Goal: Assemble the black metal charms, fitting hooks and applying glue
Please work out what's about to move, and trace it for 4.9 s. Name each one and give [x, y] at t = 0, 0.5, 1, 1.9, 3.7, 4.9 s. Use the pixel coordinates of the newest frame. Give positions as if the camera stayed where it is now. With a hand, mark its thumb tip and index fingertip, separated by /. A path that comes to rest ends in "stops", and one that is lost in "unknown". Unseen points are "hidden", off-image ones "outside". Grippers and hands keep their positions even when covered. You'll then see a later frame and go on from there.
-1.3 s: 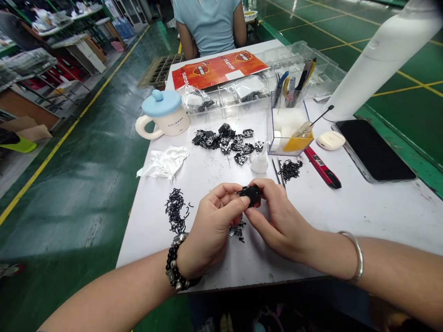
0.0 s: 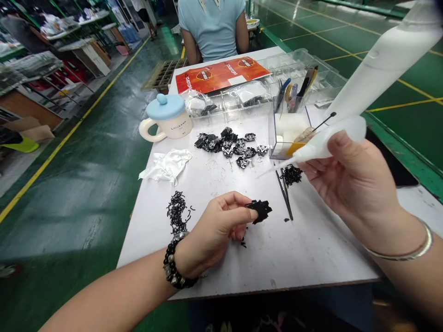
black metal charm: [259, 211] [259, 215] [259, 215] [257, 213] [264, 220] [263, 219]
small white glue bottle: [328, 141] [336, 185] [332, 185] [361, 172] [259, 167] [259, 167]
thin black applicator stick: [319, 126] [319, 126] [319, 126] [319, 126] [307, 172] hidden
left hand: [261, 212]/[250, 206] [262, 215]/[251, 210] [260, 216]/[250, 210] [258, 214]/[250, 209] [265, 222]/[257, 214] [264, 222]/[254, 213]
right hand: [329, 131]/[324, 146] [325, 191]/[331, 188] [317, 194]/[327, 189] [358, 170]/[350, 171] [325, 153]/[330, 134] unknown

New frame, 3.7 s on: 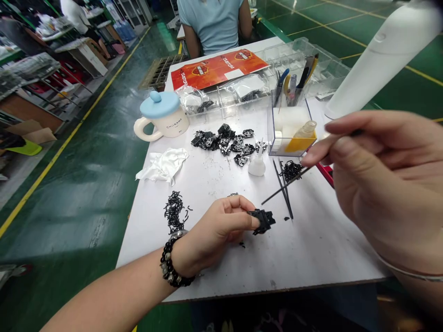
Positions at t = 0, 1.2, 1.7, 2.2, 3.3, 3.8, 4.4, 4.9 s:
black metal charm: [262, 221] [260, 220] [259, 220] [258, 215] [257, 214] [259, 217] [259, 217] [252, 211]
thin black applicator stick: [305, 172] hidden hidden [346, 140] [301, 190] [293, 185] [358, 104] [325, 111]
left hand: [262, 223]/[254, 215] [261, 223]/[251, 214] [260, 222]/[249, 212] [258, 218]/[249, 210] [259, 216]/[251, 210] [261, 219]/[250, 211] [262, 223]/[250, 212] [253, 212]/[247, 206]

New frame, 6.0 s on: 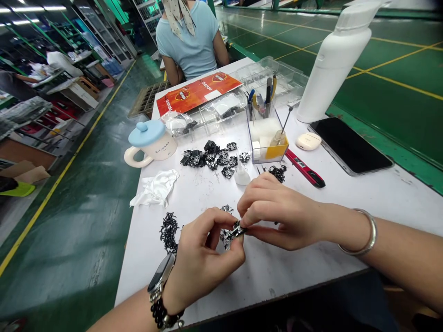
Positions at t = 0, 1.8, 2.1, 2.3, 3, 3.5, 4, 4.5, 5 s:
small white glue bottle: [242, 176] [242, 176] [242, 176] [242, 176] [251, 165] [287, 136] [296, 192] [287, 187] [290, 186]
black and silver metal charm: [228, 172] [228, 172] [228, 172] [226, 176] [218, 191] [226, 196] [244, 212] stops
left hand: [234, 237]/[236, 227] [234, 230]/[224, 215] [224, 195]/[225, 177] [227, 192]/[232, 174] [218, 194]/[220, 186] [231, 204]/[225, 188] [242, 223]/[237, 208] stops

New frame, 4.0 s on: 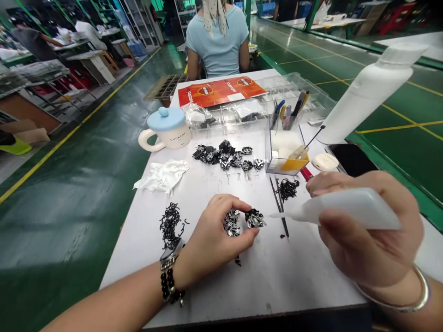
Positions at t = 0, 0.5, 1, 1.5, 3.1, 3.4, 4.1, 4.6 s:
small white glue bottle: [343, 210] [328, 202] [336, 202] [330, 201] [252, 179] stops
black and silver metal charm: [255, 219] [256, 220] [255, 220] [255, 219] [242, 210] [243, 211] [236, 205] [236, 205]
left hand: [253, 229]/[251, 213] [252, 230]/[252, 214] [253, 230]/[252, 214] [254, 229]/[252, 214] [246, 217]/[241, 204] [246, 218]/[241, 205] [240, 213]/[237, 197] [241, 213]/[237, 197]
right hand: [316, 216]/[328, 210] [303, 205]/[315, 208] [313, 204]/[320, 206] [308, 204]/[315, 204] unknown

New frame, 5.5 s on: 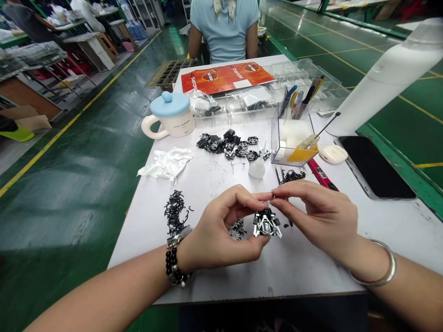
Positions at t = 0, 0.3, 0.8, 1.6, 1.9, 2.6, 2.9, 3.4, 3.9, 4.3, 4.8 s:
black and silver metal charm: [266, 223] [263, 215] [261, 212] [262, 210] [262, 211] [263, 213] [262, 213] [262, 211] [266, 217] [264, 213] [262, 210]
tiny metal hook piece: [272, 196] [280, 192] [268, 207] [268, 205] [268, 206] [271, 211] [271, 210] [276, 197] [268, 196] [266, 194] [278, 196]
left hand: [264, 241]/[269, 215] [261, 231]/[265, 207] [261, 225]/[268, 203] [265, 223]/[263, 200] [267, 224]/[261, 200] [264, 226]/[263, 202] [262, 226]/[262, 202] [263, 224]/[262, 201] [268, 233]/[268, 207] [267, 227]/[265, 203] [265, 225]/[264, 199]
right hand: [277, 203]/[275, 198] [279, 200]/[281, 193] [269, 214]/[267, 206] [273, 208]/[272, 209] [272, 208]/[273, 211] [278, 211]/[280, 216] [280, 212]/[280, 218] [284, 199]/[285, 202] [276, 199]/[275, 202] [273, 196]/[270, 197] [283, 198]/[281, 200]

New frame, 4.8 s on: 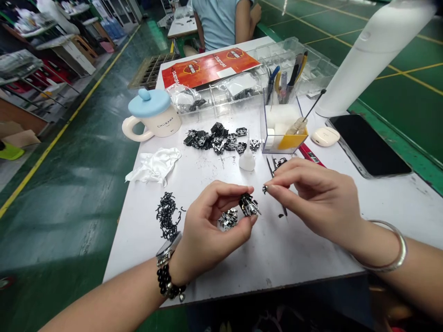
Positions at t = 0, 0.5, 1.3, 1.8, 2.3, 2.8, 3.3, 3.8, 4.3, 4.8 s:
black and silver metal charm: [249, 205] [251, 206] [252, 207] [253, 208] [254, 209] [256, 213] [256, 213] [255, 211] [251, 207] [242, 189]
tiny metal hook piece: [265, 188] [257, 200] [257, 200] [258, 202] [259, 204] [259, 207] hidden hidden hidden hidden
left hand: [254, 220]/[249, 193] [256, 221]/[252, 196] [259, 222]/[252, 197] [259, 223]/[253, 197] [260, 224]/[255, 199] [261, 228]/[259, 200] [262, 229]/[258, 201] [262, 230]/[254, 200] [257, 226]/[250, 199] [242, 204]/[245, 177]
right hand: [270, 189]/[268, 192] [263, 203]/[265, 207] [262, 204]/[266, 209] [265, 204]/[269, 212] [268, 208]/[268, 214] [269, 211]/[269, 217] [262, 213]/[263, 213] [262, 214]/[261, 209] [264, 212]/[263, 213] [271, 222]/[249, 195]

